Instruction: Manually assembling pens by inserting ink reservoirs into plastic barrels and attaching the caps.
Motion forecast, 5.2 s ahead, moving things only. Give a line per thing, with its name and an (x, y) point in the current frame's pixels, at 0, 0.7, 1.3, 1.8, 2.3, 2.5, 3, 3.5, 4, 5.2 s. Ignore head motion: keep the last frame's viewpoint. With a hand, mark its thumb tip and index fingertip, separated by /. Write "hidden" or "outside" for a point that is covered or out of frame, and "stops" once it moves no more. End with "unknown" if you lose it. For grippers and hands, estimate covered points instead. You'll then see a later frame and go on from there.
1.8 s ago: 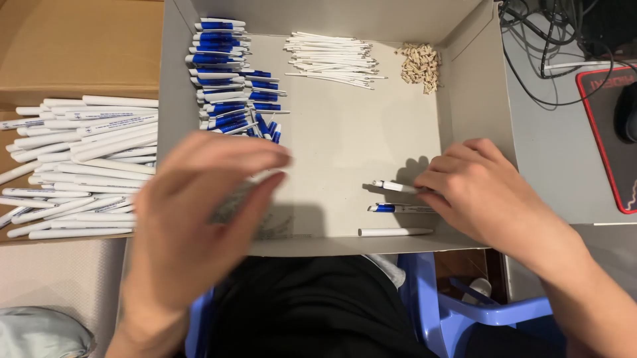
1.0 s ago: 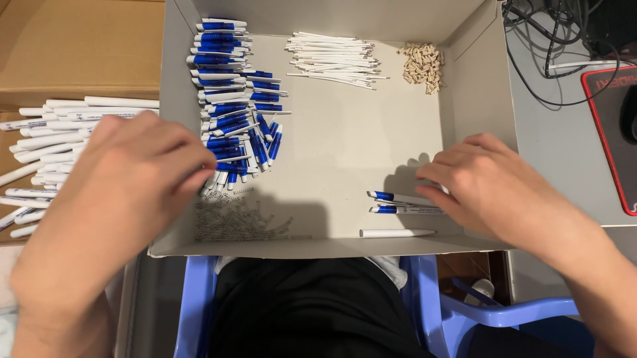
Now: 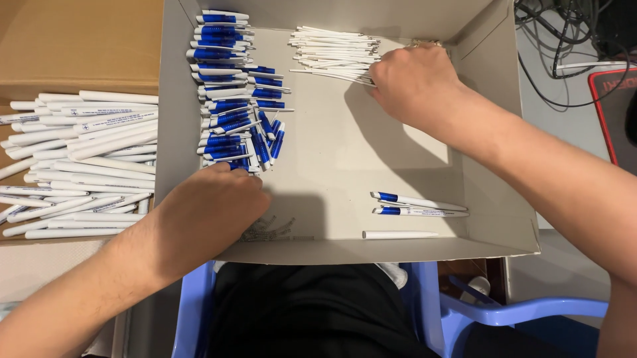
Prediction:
thin white ink refill: (343, 77) (353, 100) stops
blue pen cap with white clip: hidden hidden hidden hidden hidden hidden hidden (280, 163) (324, 171) (350, 186)
small beige plunger piece: hidden hidden hidden hidden hidden hidden (421, 81) (412, 118) (397, 180) (378, 185)
left hand: (217, 197)/(231, 227) (225, 206)/(246, 223) (237, 185)/(248, 191) (236, 157)/(245, 174) (234, 163)/(241, 179) (253, 183)/(250, 175) (234, 169)/(236, 187) (273, 159)/(266, 163) (302, 197)/(302, 180) (319, 195)/(333, 182)
right hand: (376, 90)/(401, 90) (403, 98)/(398, 106) (421, 73)/(418, 79) (439, 77)/(446, 75) (428, 78)/(441, 77) (445, 73)/(436, 85) (441, 85)/(436, 92) (419, 131)/(417, 130) (396, 184)/(404, 177) (382, 185)/(378, 186)

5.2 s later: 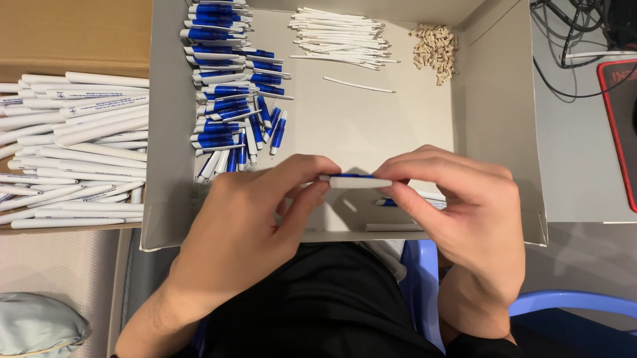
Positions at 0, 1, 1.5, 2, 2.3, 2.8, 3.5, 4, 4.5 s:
blue pen cap with white clip: (353, 180) (351, 197) (346, 198) (355, 204) (350, 187) (351, 195) (354, 202) stops
small beige plunger piece: (383, 179) hidden hidden (363, 193) (378, 186) hidden hidden hidden hidden
left hand: (321, 189)/(336, 176) (329, 206)/(343, 192) (320, 210)/(342, 196) (334, 213)/(354, 204) (330, 203)/(351, 187) (335, 212)/(355, 194) (341, 213)/(352, 204) (339, 211)/(344, 207) (340, 212)/(345, 211)
right hand: (387, 179)/(382, 180) (375, 188)/(372, 189) (371, 198)/(372, 195) (374, 188)/(372, 191) (384, 184)/(389, 191) (372, 191)/(381, 192) (367, 202)/(369, 194) (363, 204)/(364, 201) (360, 207)/(368, 201)

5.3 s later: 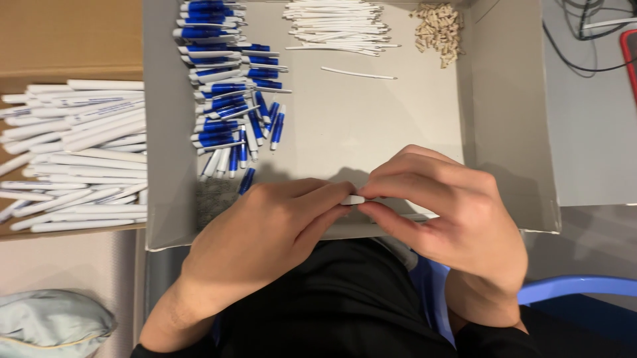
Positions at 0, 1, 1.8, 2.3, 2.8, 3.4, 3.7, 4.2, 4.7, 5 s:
thin white ink refill: (358, 75) (358, 75) (358, 75) (358, 75) (358, 75) (358, 75) (360, 80) (291, 160) (222, 146) (228, 150)
blue pen cap with white clip: (350, 200) (351, 198) (350, 198) (351, 198) (337, 194) (330, 194) (330, 190) (293, 188) (233, 177) (239, 180)
small beige plunger piece: hidden hidden hidden hidden (343, 195) (334, 195) (313, 191) (275, 184) (229, 176) (236, 179)
left hand: (340, 208)/(345, 208) (339, 205)/(348, 205) (339, 206)/(346, 205) (343, 206)/(349, 204) (338, 206)/(344, 188) (334, 207)/(338, 192) (329, 198)/(335, 187) (296, 199)/(297, 175) (240, 186)/(241, 163) (248, 188)/(249, 168)
right hand: (362, 200)/(368, 194) (360, 197)/(375, 201) (360, 197)/(375, 201) (361, 202)/(359, 190) (397, 200)/(390, 193) (385, 78)/(390, 79) (393, 89)/(401, 77) (304, 160)/(302, 171) (242, 192)/(292, 213) (281, 199)/(263, 197)

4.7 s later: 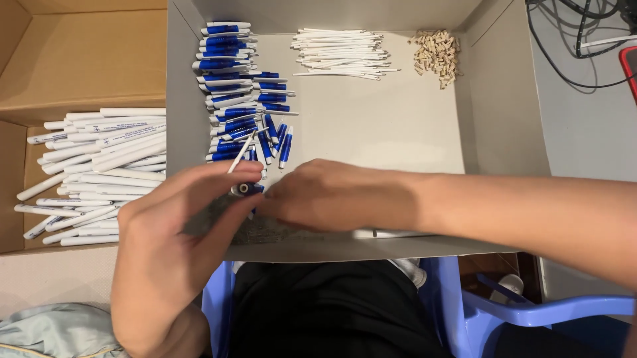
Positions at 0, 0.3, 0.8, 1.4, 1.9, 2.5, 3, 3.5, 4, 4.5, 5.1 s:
thin white ink refill: (237, 161) (243, 165) (260, 171) (285, 171) (265, 170) (283, 177) (307, 189) (337, 196) (337, 200) (340, 203) (347, 214)
blue pen cap with white clip: (246, 189) (251, 192) (268, 196) (292, 194) (273, 194) (289, 200) (312, 214) (335, 222) (336, 224) (337, 228) (341, 238)
small beige plunger piece: (243, 188) (249, 191) (269, 194) (291, 192) (273, 192) (290, 199) hidden hidden hidden hidden hidden
small metal spring: hidden hidden (346, 181) (345, 152) hidden hidden hidden (378, 179) (371, 180) (373, 182) hidden
left hand: (253, 197)/(253, 176) (259, 199)/(261, 181) (279, 207)/(279, 182) (296, 207)/(295, 186) (281, 204)/(282, 182) (291, 210)/(293, 192) (310, 224)/(319, 203) (326, 224)/(339, 216) (330, 230)/(345, 212) (332, 234)/(346, 218) (336, 240)/(351, 230)
right hand: (254, 204)/(300, 224) (291, 212)/(274, 210) (370, 169)/(382, 187) (357, 158)/(355, 157) (325, 135)/(320, 138) (385, 125)/(360, 125) (398, 177)/(386, 169) (391, 182)/(387, 182) (383, 181)/(383, 181) (384, 181)/(383, 184) (368, 209)/(362, 210)

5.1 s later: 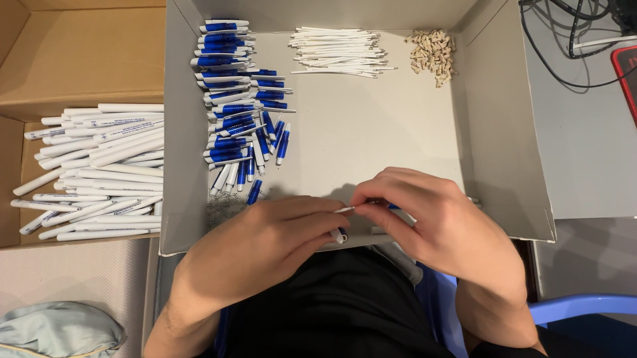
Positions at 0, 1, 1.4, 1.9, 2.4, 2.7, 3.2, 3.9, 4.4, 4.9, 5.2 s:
thin white ink refill: (343, 210) (345, 203) (350, 204) (365, 170) (367, 172) (374, 176) (384, 184) (396, 177) (439, 159) (437, 163) (435, 161)
blue pen cap with white clip: (338, 235) (341, 229) (339, 229) (137, 189) (93, 133) (95, 134) (34, 188) (271, 182) (301, 186) stops
small beige plunger piece: hidden hidden hidden hidden hidden hidden hidden (273, 179) (304, 186) stops
small metal spring: hidden hidden hidden (410, 170) (410, 180) (414, 181) (422, 186) (402, 160) (501, 139) (500, 148) (495, 149)
white pen barrel: hidden hidden hidden hidden hidden (147, 138) (160, 124) (321, 182) (327, 190) stops
left hand: (333, 236)/(348, 227) (335, 236)/(347, 223) (335, 234)/(351, 221) (166, 198)/(163, 174) (145, 151)/(98, 155) (135, 147)/(103, 161) (156, 145)/(82, 193) (322, 184)/(272, 208) (326, 195)/(335, 189) stops
right hand: (364, 206)/(359, 207) (360, 203)/(354, 196) (358, 208)/(351, 200) (387, 173)/(386, 175) (386, 181)/(392, 186) (387, 186)/(401, 192) (392, 197)/(409, 201) (391, 177)/(402, 179) (456, 147)/(457, 152) (453, 153)/(455, 156) (446, 154)/(449, 156)

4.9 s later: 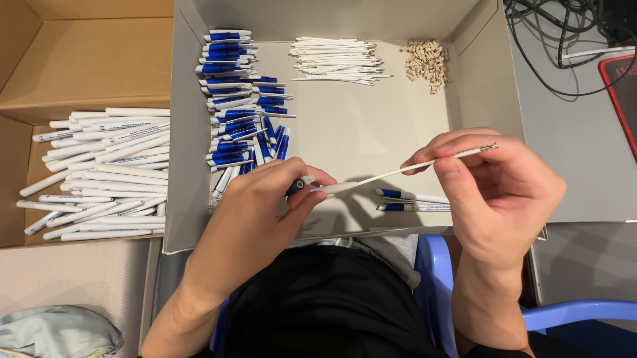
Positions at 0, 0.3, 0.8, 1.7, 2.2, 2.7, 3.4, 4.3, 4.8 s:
thin white ink refill: (428, 163) (425, 162) (415, 162) (423, 165) (421, 160) (363, 169) (365, 171) (365, 160) (365, 153)
blue pen cap with white clip: (298, 185) (299, 187) (301, 189) (303, 193) (297, 187) (206, 162) (203, 160) (299, 175) (308, 180)
small beige plunger piece: (300, 184) (302, 186) (304, 188) (306, 191) (300, 185) (200, 158) (196, 154) (302, 171) (311, 177)
small metal spring: (486, 148) (481, 149) (468, 149) (479, 150) (476, 147) (358, 168) (360, 170) hidden hidden
white pen barrel: (320, 190) (320, 193) (317, 194) (322, 196) (322, 191) (293, 159) (292, 157) (334, 182) (342, 177)
left hand: (322, 193)/(328, 188) (321, 193)/(329, 190) (317, 195)/(321, 188) (320, 200)/(328, 192) (319, 194)/(326, 194) (289, 163)/(233, 176) (285, 162)/(229, 172) (318, 190)/(293, 197) (329, 195)/(307, 200)
right hand: (443, 154)/(444, 156) (436, 154)/(439, 156) (419, 158)/(426, 157) (428, 158)/(434, 159) (429, 147)/(432, 151) (374, 173)/(355, 170) (377, 174)/(359, 169) (385, 178)/(356, 150) (365, 184)/(355, 176)

